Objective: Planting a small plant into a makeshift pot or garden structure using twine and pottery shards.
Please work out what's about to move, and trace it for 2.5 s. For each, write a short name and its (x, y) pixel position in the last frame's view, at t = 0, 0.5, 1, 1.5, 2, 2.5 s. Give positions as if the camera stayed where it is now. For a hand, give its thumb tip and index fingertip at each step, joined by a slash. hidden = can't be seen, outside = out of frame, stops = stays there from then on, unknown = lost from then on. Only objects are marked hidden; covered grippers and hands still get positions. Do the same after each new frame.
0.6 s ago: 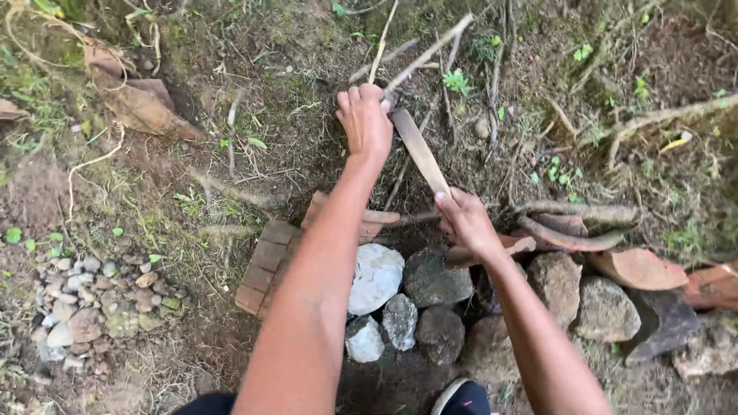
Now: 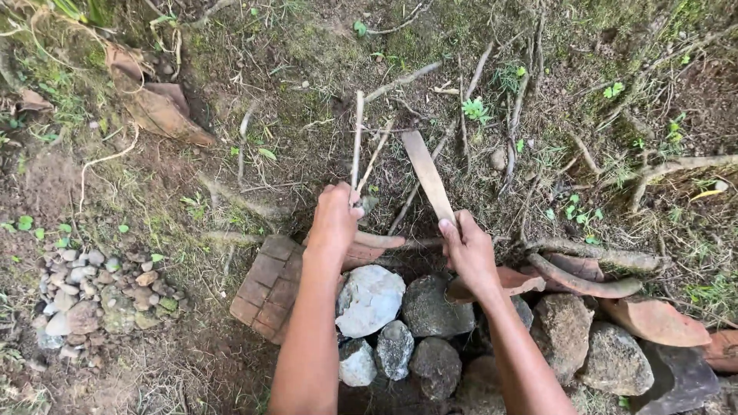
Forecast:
flat wooden stick: (430, 181) (445, 175) (446, 175) (454, 175) (412, 191) (382, 189)
thin bent pale twig: (359, 167) (347, 185) (363, 190) (382, 195) (308, 252) (297, 295)
left hand: (353, 205)/(350, 195) (401, 142)/(408, 121) (412, 135)/(413, 128) (351, 109)/(355, 108) (170, 208)/(175, 207) (175, 228)/(183, 224)
right hand: (443, 222)/(446, 234) (457, 215)/(462, 231) (464, 215)/(469, 234) (471, 222)/(472, 235) (437, 229)/(444, 236) (407, 225)/(413, 235)

